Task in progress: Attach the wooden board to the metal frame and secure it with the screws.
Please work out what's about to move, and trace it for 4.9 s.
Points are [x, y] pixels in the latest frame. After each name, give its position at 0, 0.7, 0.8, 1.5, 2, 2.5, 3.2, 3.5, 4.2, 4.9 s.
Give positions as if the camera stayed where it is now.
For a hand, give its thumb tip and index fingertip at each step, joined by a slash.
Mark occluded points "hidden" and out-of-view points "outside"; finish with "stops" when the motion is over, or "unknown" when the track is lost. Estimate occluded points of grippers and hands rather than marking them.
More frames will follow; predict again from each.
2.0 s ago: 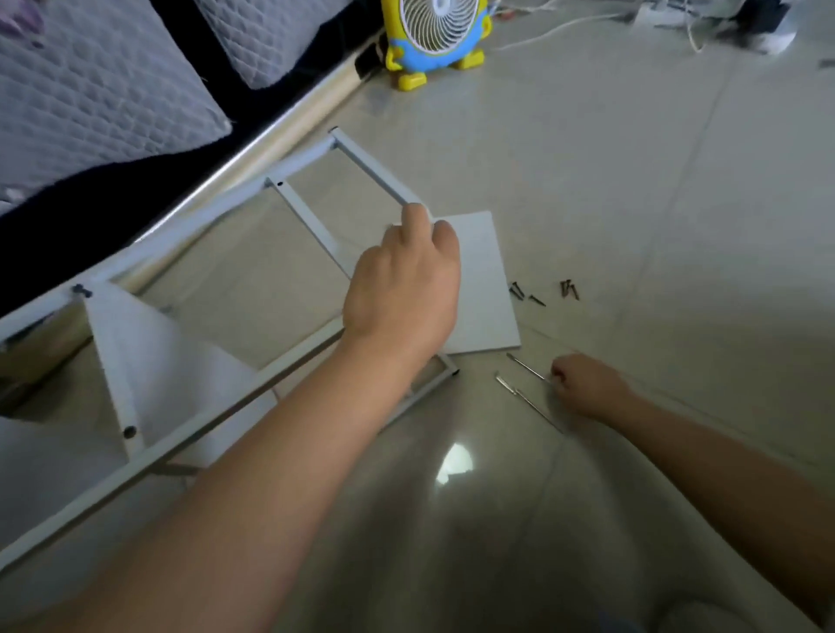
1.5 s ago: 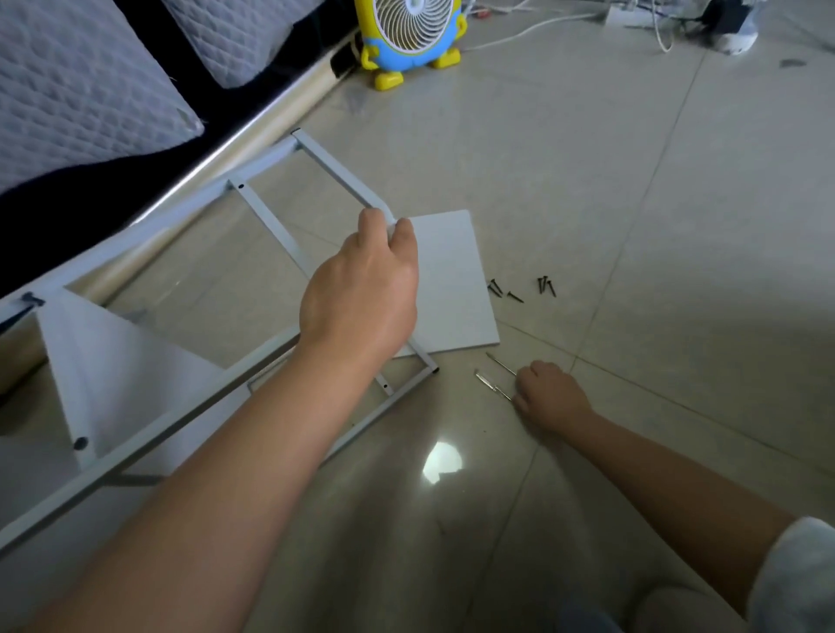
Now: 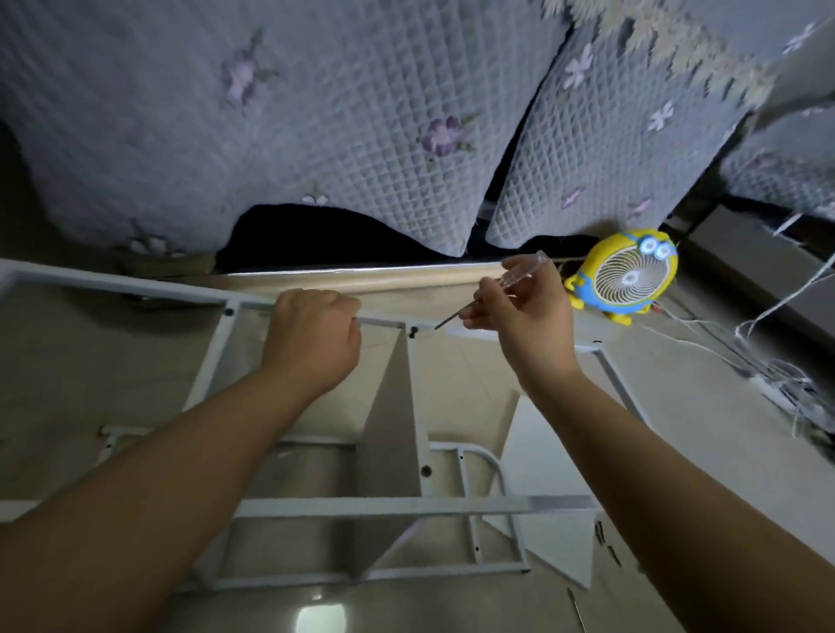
clear-handled screwdriver: [493, 290] [456, 278] [456, 281] [445, 285] [442, 286] [447, 283] [444, 280] [445, 285] stops
left hand: [349, 324]/[344, 330] [333, 330]/[350, 316] [323, 352]/[345, 334] [327, 347]/[343, 334] [332, 346]/[344, 338] [335, 325]/[344, 325] [340, 336]/[347, 327] [332, 323]/[341, 330] [341, 320]/[338, 332] [356, 317]/[342, 339]
right hand: [486, 278]/[498, 271] [463, 250]/[461, 265] [461, 254]/[458, 270] [444, 254]/[448, 278] [437, 275]/[443, 272] [449, 247]/[456, 267] [442, 240]/[466, 251] [438, 253]/[479, 269] [448, 245]/[468, 264] [455, 260]/[457, 270]

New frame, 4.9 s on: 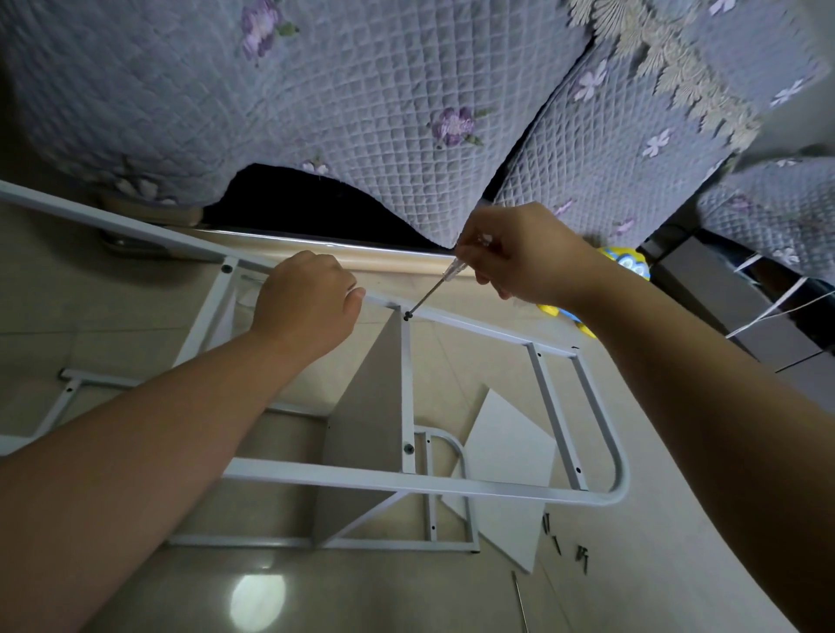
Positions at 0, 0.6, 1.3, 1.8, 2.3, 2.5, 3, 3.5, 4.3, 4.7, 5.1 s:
clear-handled screwdriver: [451, 271] [445, 265] [453, 267] [442, 265] [446, 265] [448, 276] [447, 271] [448, 267] [446, 277] [435, 288] [493, 302]
left hand: [352, 291]/[334, 310] [343, 293]/[333, 307] [344, 286]/[336, 302] [342, 293]/[335, 305] [341, 291]/[339, 298] [340, 294]/[340, 300] [318, 292]/[345, 293] [315, 299]/[343, 296] [316, 297]/[348, 286] [312, 289]/[343, 277] [325, 286]/[345, 280]
right hand: [459, 247]/[460, 257] [455, 219]/[464, 236] [468, 220]/[487, 250] [451, 225]/[453, 247] [466, 218]/[482, 251] [443, 248]/[457, 252] [448, 232]/[466, 249] [453, 241]/[456, 245] [436, 252]/[454, 263] [450, 251]/[465, 262] [507, 274]/[535, 312]

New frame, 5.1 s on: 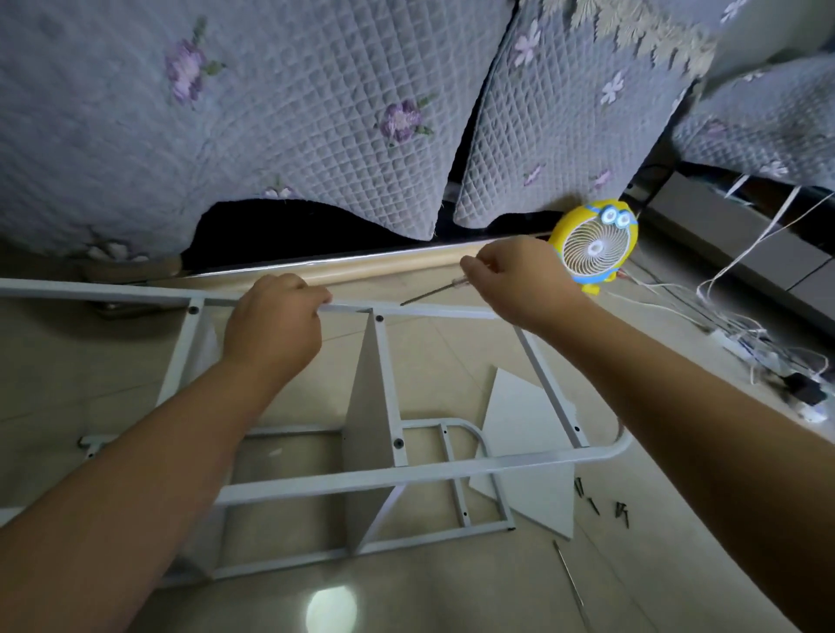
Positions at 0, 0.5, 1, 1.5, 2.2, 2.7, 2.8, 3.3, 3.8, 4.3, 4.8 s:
white metal rack frame: [313, 405] [362, 416] [461, 426] [464, 430] [366, 432] [346, 414] [342, 418] [352, 443] [341, 460] [402, 438] [376, 458]
white wooden shelf board: [373, 431] [374, 404] [403, 401] [417, 408] [407, 426] [390, 444] [387, 456] [375, 452] [381, 442] [428, 446] [412, 456]
clear-handled screwdriver: [453, 285] [601, 362] [641, 540] [618, 627] stops
left hand: [299, 305]/[318, 295] [540, 429]/[518, 423] [581, 438]/[578, 423] [570, 434]/[587, 417] [397, 465]/[410, 413] [385, 393]/[378, 370] [389, 348]/[387, 330] [379, 380]/[371, 368] [286, 535]/[238, 538] [396, 329]/[356, 309] [406, 343]/[396, 317]
right hand: [465, 254]/[497, 285] [632, 383]/[611, 361] [657, 556]/[644, 540] outside [537, 475]/[544, 442] [469, 383]/[475, 378] [458, 352]/[471, 345] [479, 374]/[470, 369] [360, 622]/[363, 615] [492, 351]/[544, 370] [481, 359]/[522, 380]

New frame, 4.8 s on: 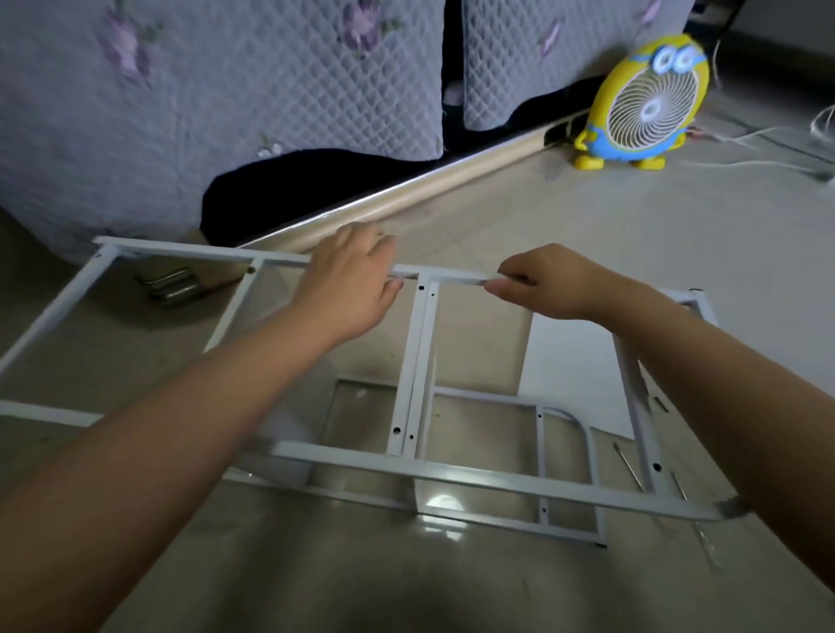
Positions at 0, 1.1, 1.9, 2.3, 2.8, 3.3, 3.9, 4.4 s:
white metal rack frame: [385, 392] [369, 362] [398, 352] [471, 341] [515, 347] [475, 343] [349, 357] [329, 359]
white wooden shelf board: [424, 385] [407, 369] [424, 326] [441, 324] [487, 332] [441, 330] [378, 388] [376, 371]
black screw: [660, 403] [660, 403] [660, 403] [660, 403] [655, 401] [589, 340] [446, 207] [422, 207]
left hand: [399, 275]/[385, 250] [395, 283]/[389, 307] [618, 288]/[585, 260] [684, 307]/[676, 291] [655, 296]/[687, 314] [664, 292]/[676, 313] [414, 290]/[383, 272] [410, 320]/[386, 337]
right hand: [481, 275]/[527, 289] [468, 242]/[505, 255] [718, 254]/[702, 248] [717, 468]/[712, 474] [666, 408]/[658, 404] [710, 356]/[697, 347] [456, 187]/[445, 186] [428, 197]/[436, 208]

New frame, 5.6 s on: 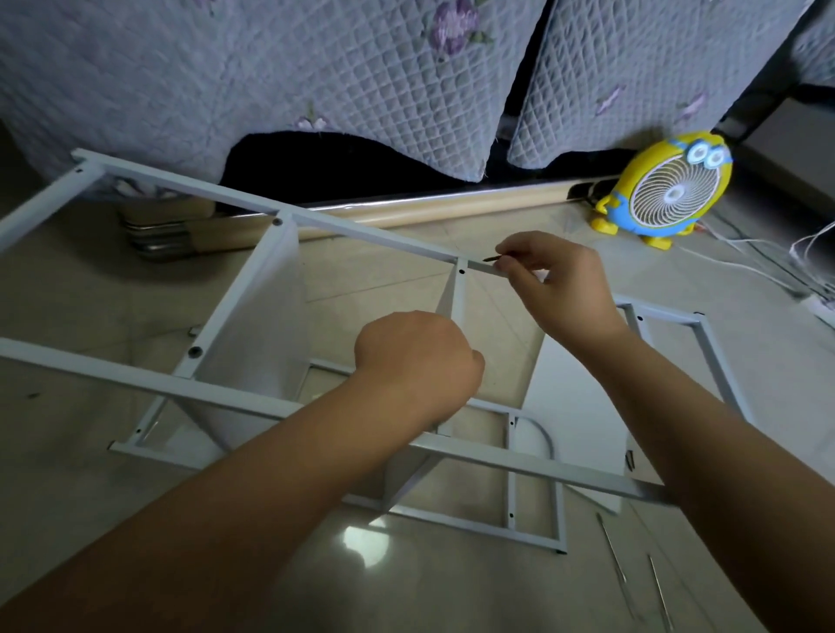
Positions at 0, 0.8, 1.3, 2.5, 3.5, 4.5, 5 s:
white metal rack frame: [378, 378] [382, 376] [378, 384] [382, 377] [381, 377] [505, 385] [533, 387]
white wooden shelf board: [424, 398] [422, 400] [426, 400] [422, 394] [420, 400] [472, 361] [489, 374]
black screw: [492, 258] [465, 265] [463, 273] [462, 268] hidden [463, 266] [463, 266]
left hand: [454, 338]/[435, 370] [452, 338]/[438, 375] [453, 344]/[436, 382] [456, 333]/[438, 372] [462, 340]/[441, 380] [770, 436]/[736, 403] [770, 440]/[721, 430]
right hand: [504, 254]/[492, 247] [469, 243]/[460, 254] [462, 252]/[456, 262] [456, 260]/[448, 256] [445, 263]/[459, 261] [701, 545]/[698, 548] [664, 620]/[661, 612]

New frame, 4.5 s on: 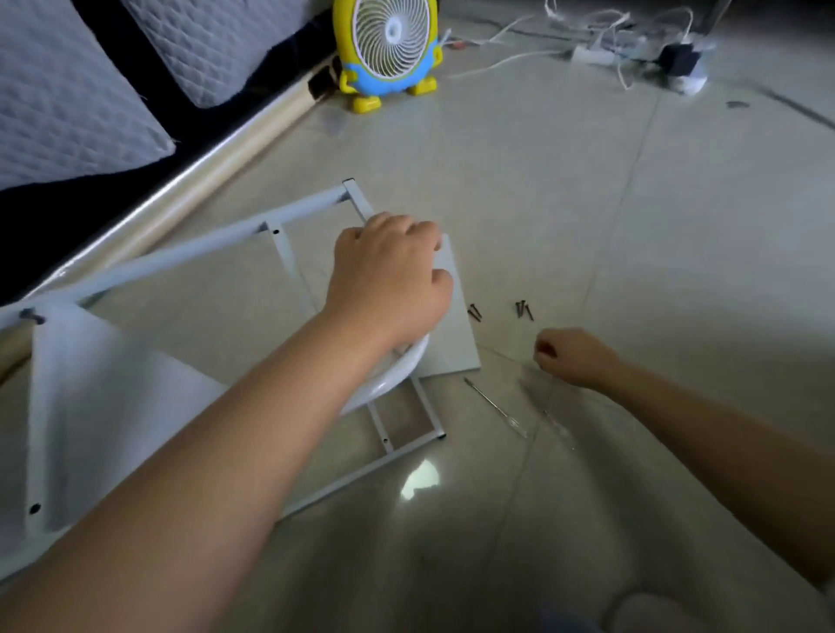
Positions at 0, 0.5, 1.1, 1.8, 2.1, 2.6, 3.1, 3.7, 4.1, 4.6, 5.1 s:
white metal rack frame: [170, 398] [196, 381] [128, 411] [20, 505] [29, 496] [23, 495] [13, 492] [5, 489] [54, 457] [147, 406] [117, 414]
white wooden shelf board: [111, 405] [124, 410] [90, 391] [68, 466] [75, 473] [89, 483] [80, 481] [78, 483] [71, 405] [111, 412] [90, 405]
clear-handled screwdriver: [551, 418] [540, 401] [455, 229] outside outside outside outside outside [423, 186] [532, 396] [533, 409]
clear-handled screwdriver: [497, 409] [497, 409] [497, 409] [497, 409] [497, 409] [497, 409] [497, 409] [497, 409] [497, 409] [497, 409] [505, 327]
black screw: [34, 317] [34, 317] [34, 317] [34, 317] [34, 317] [8, 322] [20, 317] [10, 320] [23, 318] stops
left hand: [433, 264]/[433, 239] [429, 271]/[432, 273] [264, 276]/[273, 288] outside [28, 347]/[43, 354] [54, 355]/[55, 360] [50, 355]/[40, 391] [46, 353]/[21, 409] [269, 283]/[251, 281] [434, 337]/[423, 307] [359, 292]/[360, 280]
right hand: [535, 349]/[539, 351] [553, 418]/[552, 411] [469, 237]/[442, 240] [38, 297]/outside outside outside outside outside [460, 184]/[447, 172] [550, 403]/[552, 406] [513, 335]/[511, 351]

